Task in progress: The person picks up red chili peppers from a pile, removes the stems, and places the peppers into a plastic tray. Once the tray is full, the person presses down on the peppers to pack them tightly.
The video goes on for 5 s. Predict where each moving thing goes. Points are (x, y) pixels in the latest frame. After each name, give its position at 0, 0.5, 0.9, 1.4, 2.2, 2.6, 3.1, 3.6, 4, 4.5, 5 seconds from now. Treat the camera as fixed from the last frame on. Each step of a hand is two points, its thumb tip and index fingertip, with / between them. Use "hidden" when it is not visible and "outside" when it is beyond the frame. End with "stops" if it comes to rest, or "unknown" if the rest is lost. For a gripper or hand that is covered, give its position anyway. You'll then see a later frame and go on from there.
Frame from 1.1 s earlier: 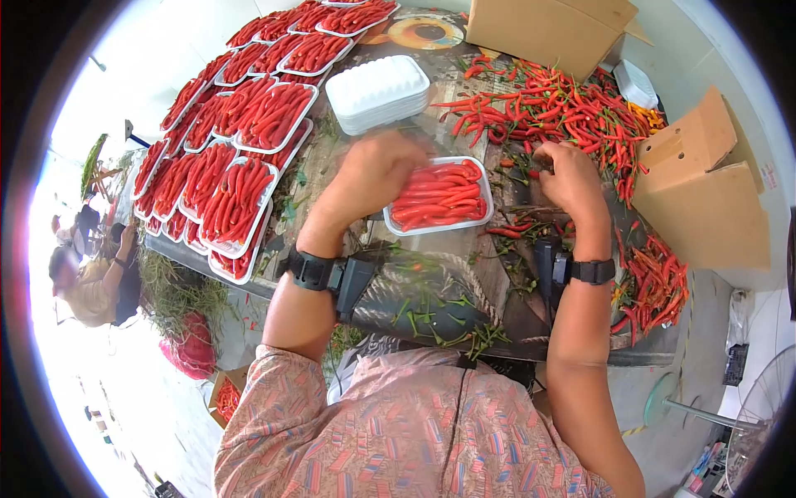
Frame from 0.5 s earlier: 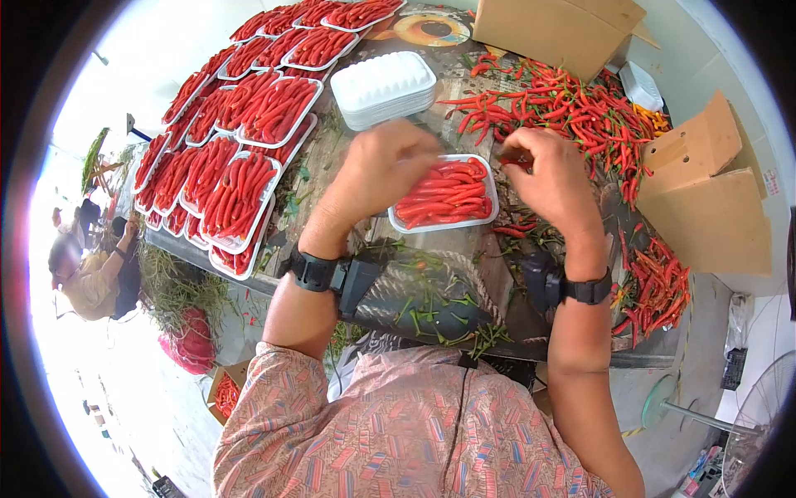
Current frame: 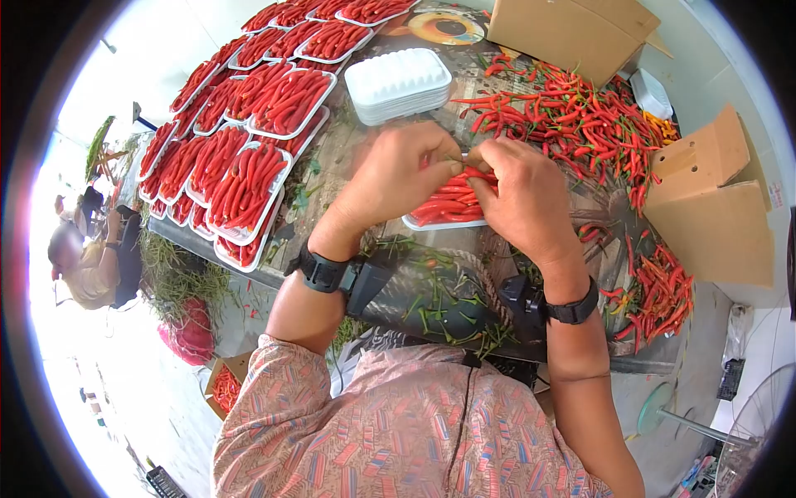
red chili pepper: (479, 162) (516, 147) (476, 149) (477, 145) (461, 152) (461, 152) (461, 155) (465, 153) (468, 143) (462, 148) (469, 146)
left hand: (452, 168)/(450, 159) (439, 243)/(444, 234) (461, 164)/(461, 147) (437, 146)/(435, 144) (438, 164)/(440, 159) (435, 159)/(439, 148) (435, 160)/(442, 152) (437, 161)/(442, 152) (434, 159)/(436, 150) (436, 158)/(443, 145) (434, 160)/(439, 151)
right hand: (478, 177)/(484, 165) (509, 148)/(512, 141) (497, 141)/(492, 135) (500, 152)/(499, 141) (481, 158)/(481, 153) (480, 158)/(479, 153) (482, 160)/(478, 153) (490, 159)/(481, 150) (498, 151)/(486, 137) (484, 156)/(475, 146) (498, 149)/(482, 137)

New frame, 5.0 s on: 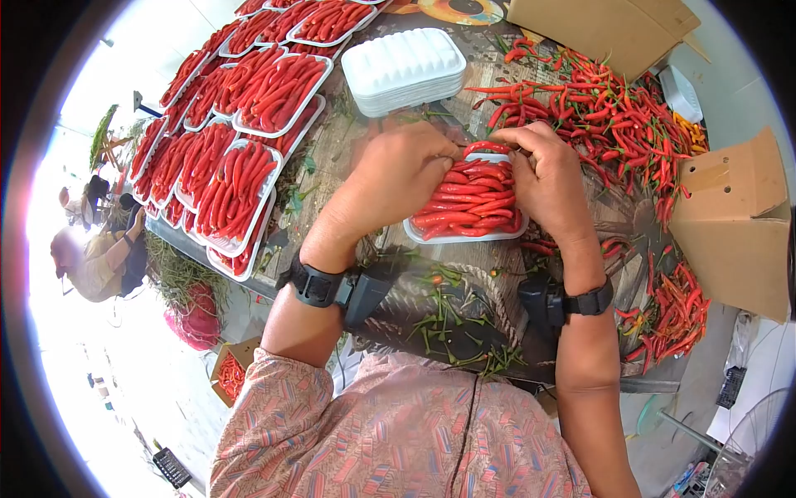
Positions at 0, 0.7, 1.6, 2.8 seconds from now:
red chili pepper: (485, 147) (479, 150) (481, 163) (496, 181)
left hand: (443, 163)/(450, 152) (442, 163)/(446, 157) (445, 162)/(452, 156) (477, 237)/(481, 148)
right hand: (518, 152)/(500, 136) (513, 153)/(495, 141) (511, 162)/(494, 153) (500, 203)/(520, 151)

